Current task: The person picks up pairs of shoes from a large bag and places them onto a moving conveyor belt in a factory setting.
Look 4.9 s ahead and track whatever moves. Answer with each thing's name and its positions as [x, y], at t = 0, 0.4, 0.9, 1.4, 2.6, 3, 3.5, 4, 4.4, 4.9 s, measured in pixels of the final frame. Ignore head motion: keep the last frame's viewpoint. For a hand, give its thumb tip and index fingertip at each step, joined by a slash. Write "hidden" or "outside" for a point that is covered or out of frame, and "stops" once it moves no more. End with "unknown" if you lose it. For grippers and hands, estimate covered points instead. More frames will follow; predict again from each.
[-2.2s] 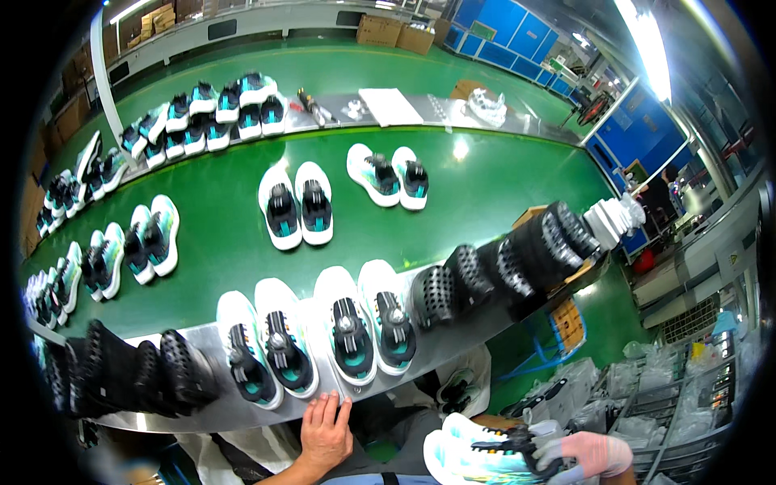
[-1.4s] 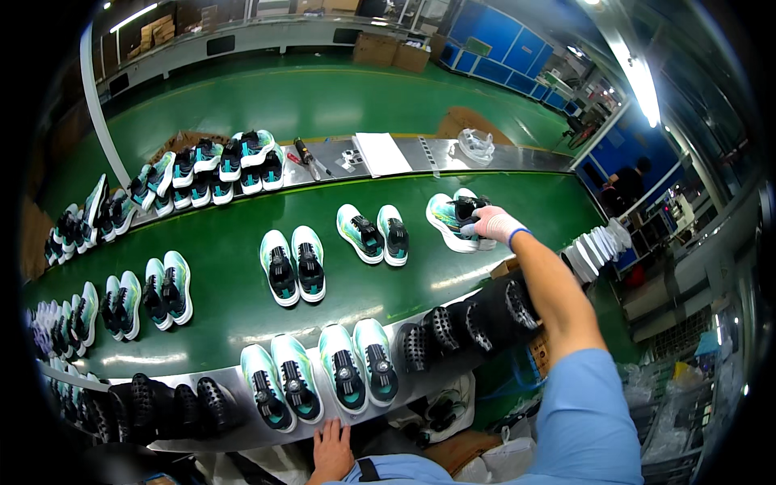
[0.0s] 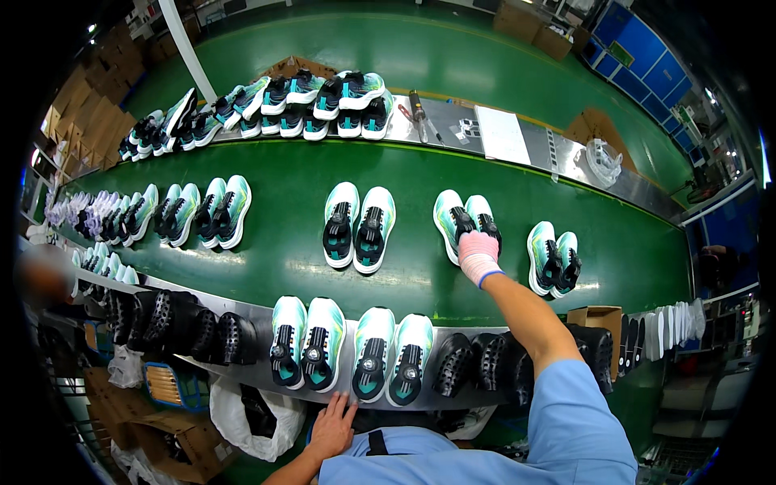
pair of white and teal sneakers: [467, 226] [466, 229] [434, 246] stops
left hand: [353, 431]/[355, 404] [353, 431]/[354, 403] [353, 433]/[354, 405] [356, 429]/[356, 403] [365, 426]/[367, 399] [354, 407]/[353, 381] [367, 387]/[362, 356] [365, 387]/[360, 353] [348, 391]/[348, 365] [332, 430]/[338, 416]
right hand: [464, 246]/[466, 246] [460, 266]/[469, 251] [482, 245]/[487, 242] [549, 269]/[557, 267] [569, 230]/[576, 229] [393, 403]/[408, 401] [378, 385]/[400, 389] [379, 376]/[394, 382] [374, 392]/[386, 389] outside

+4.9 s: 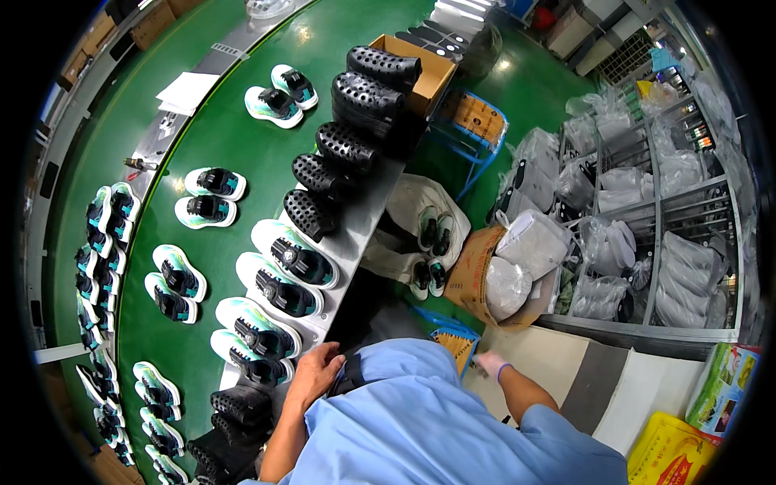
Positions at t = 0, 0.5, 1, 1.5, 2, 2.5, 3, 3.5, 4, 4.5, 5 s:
pair of white and teal sneakers: [287, 268] [287, 268] [287, 268] [287, 268] [287, 268] [287, 268] [287, 268] [287, 268] [215, 147] [332, 30] [325, 42]
left hand: [343, 360]/[337, 347] [318, 347]/[317, 338] [327, 353]/[322, 344] [330, 350]/[325, 341] [327, 363]/[322, 352] [340, 389]/[337, 386] [308, 364]/[298, 355] [307, 360]/[287, 352] [311, 360]/[286, 353] [309, 353]/[290, 349] [312, 365]/[294, 362]
right hand: [469, 359]/[474, 362] [432, 303]/[439, 304] [331, 317]/[327, 302] [313, 306]/[316, 292] [316, 289]/[324, 273] [318, 280]/[330, 257] [315, 281]/[331, 261] [309, 291]/[322, 280] [235, 145]/[244, 140] [346, 18]/[354, 15] [333, 36]/[340, 31]

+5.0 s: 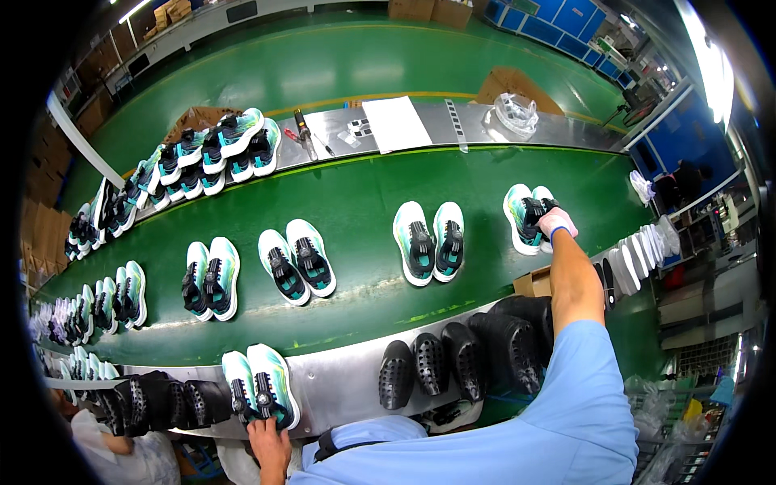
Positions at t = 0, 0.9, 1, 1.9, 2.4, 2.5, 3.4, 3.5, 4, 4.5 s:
pair of white and teal sneakers: [429, 242] [429, 242] [429, 242] [404, 245] [363, 266] stops
pair of white and teal sneakers: [532, 218] [499, 234] stops
pair of white and teal sneakers: [261, 387] [261, 387] [261, 387] [261, 387] [260, 387] [256, 389] [273, 382] [272, 379] [273, 379] [277, 374]
left hand: [284, 434]/[274, 420] [288, 438]/[277, 426] [289, 436]/[278, 424] [294, 429]/[285, 418] [294, 425]/[285, 413] [291, 426]/[282, 413] [294, 421]/[281, 403] [294, 422]/[279, 402] [295, 421]/[275, 400] [301, 421]/[281, 401]
right hand: [543, 224]/[549, 222] [479, 225]/[487, 228] [440, 246]/[458, 253] [413, 261]/[426, 257] [349, 269]/[365, 264] [325, 307]/[338, 299] [298, 426]/[300, 408] [297, 421]/[303, 406] [297, 402]/[307, 391] [306, 387]/[315, 380]

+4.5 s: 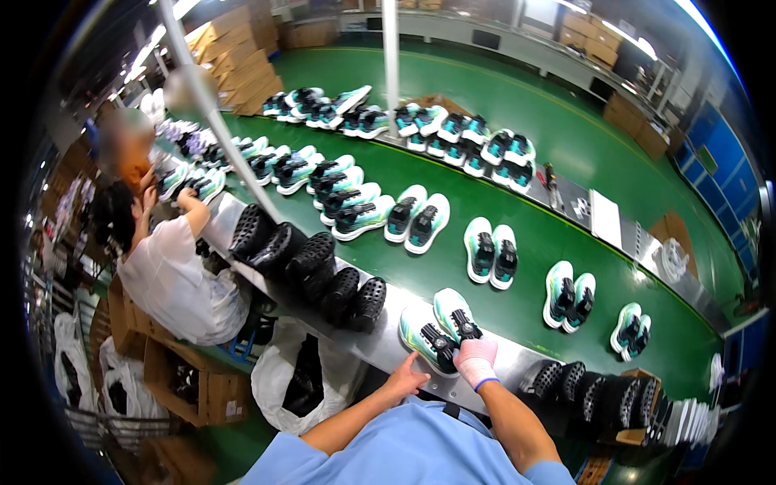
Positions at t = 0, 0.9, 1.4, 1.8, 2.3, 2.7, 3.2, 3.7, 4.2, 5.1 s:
pair of white and teal sneakers: [491, 252] [491, 252] [491, 252] [491, 252] [491, 252] [491, 252] [491, 252] [491, 252] [466, 243] [493, 251]
pair of white and teal sneakers: [441, 331] [431, 317] [606, 265] [605, 305] [616, 324] [610, 317] stops
left hand: [431, 377]/[416, 353] [392, 373]/[389, 361] [413, 379]/[417, 354] [407, 382]/[412, 356] [409, 382]/[413, 356] [409, 383]/[414, 357] [413, 383]/[416, 358] [416, 383]/[419, 358] stops
right hand: [457, 355]/[466, 355] [457, 334]/[458, 334] [605, 280]/[603, 280] [602, 316]/[604, 322] [615, 336]/[620, 340] [622, 326]/[623, 329] [534, 319]/[545, 314] [555, 307]/[566, 298] [450, 270]/[454, 257] [484, 270]/[483, 269]

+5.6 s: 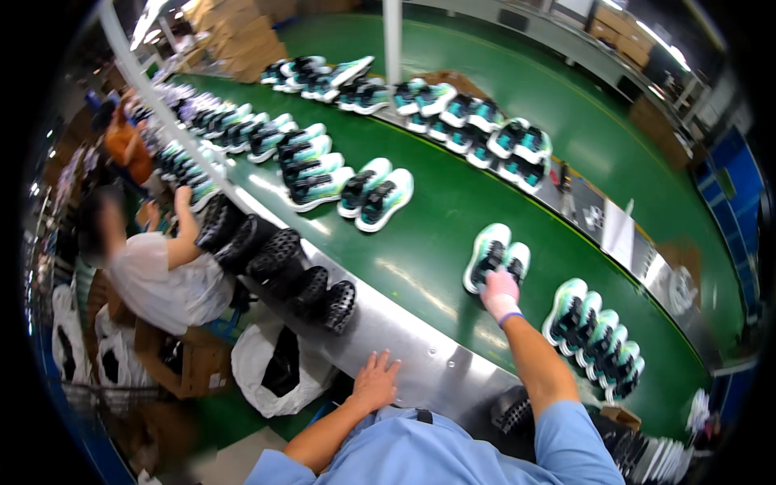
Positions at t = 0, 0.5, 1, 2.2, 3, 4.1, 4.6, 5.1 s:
pair of white and teal sneakers: [622, 369] [622, 369] [622, 369] [622, 369] [622, 369] [622, 369] [622, 369] [607, 361]
pair of white and teal sneakers: hidden hidden [482, 475] [463, 453] [404, 451] [441, 236] [441, 234] [427, 228]
left hand: [393, 390]/[397, 362] [383, 388]/[388, 358] [411, 404]/[444, 394] [384, 382]/[416, 359] [383, 429]/[390, 423] [380, 372]/[388, 348] [377, 372]/[385, 349] [411, 361]/[420, 341]
right hand: [480, 288]/[486, 281] [409, 298]/[415, 297] [397, 451]/[388, 447] [443, 457]/[439, 457] [382, 477]/[394, 473] [450, 258]/[457, 262] [431, 244]/[443, 250] [606, 360]/[604, 366]

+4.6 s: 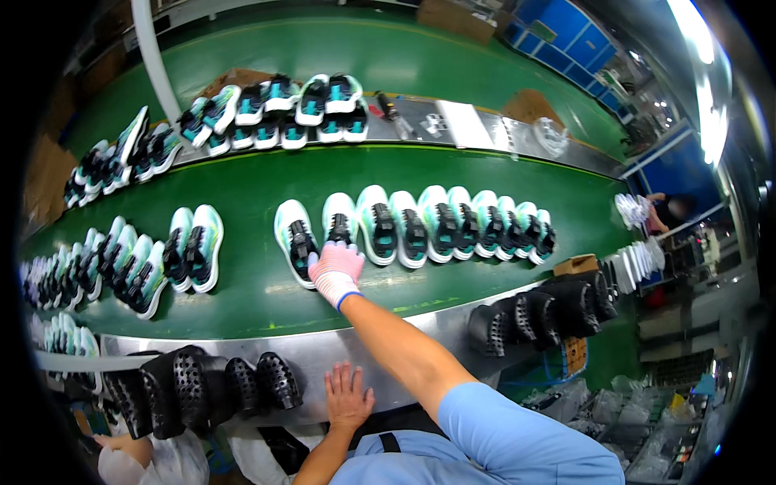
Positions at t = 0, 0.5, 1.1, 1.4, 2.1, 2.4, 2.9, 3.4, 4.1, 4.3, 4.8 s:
pair of white and teal sneakers: [449, 223] [449, 223] [449, 223] [449, 223] [449, 223] [449, 223] [449, 223] [426, 223] [449, 219] stops
pair of white and teal sneakers: [392, 227] [392, 227] [392, 227] [392, 227] [392, 227] [392, 227] [392, 227] [392, 227] [361, 228] [363, 227] [359, 235]
pair of white and teal sneakers: [535, 233] [532, 232] [525, 233] [546, 216] stops
pair of white and teal sneakers: [496, 226] [496, 226] [496, 226] [496, 226] [481, 224] [480, 225] [506, 214] stops
left hand: [368, 392]/[356, 371] [385, 362]/[376, 341] [386, 362]/[375, 340] [382, 367]/[372, 344] [388, 361]/[377, 339] [389, 361]/[377, 339] [391, 361]/[379, 340] [395, 356]/[382, 336] [396, 356]/[383, 336] [395, 357]/[381, 337] [389, 360]/[377, 339]
right hand: [316, 256]/[330, 252] [535, 233]/[536, 238] [533, 237]/[538, 240] [553, 223]/[556, 225] [482, 236]/[497, 246] [494, 233]/[501, 234] [506, 225]/[513, 226] [425, 256]/[434, 247] [354, 271]/[359, 252] [365, 262]/[374, 253] [533, 206]/[538, 206]

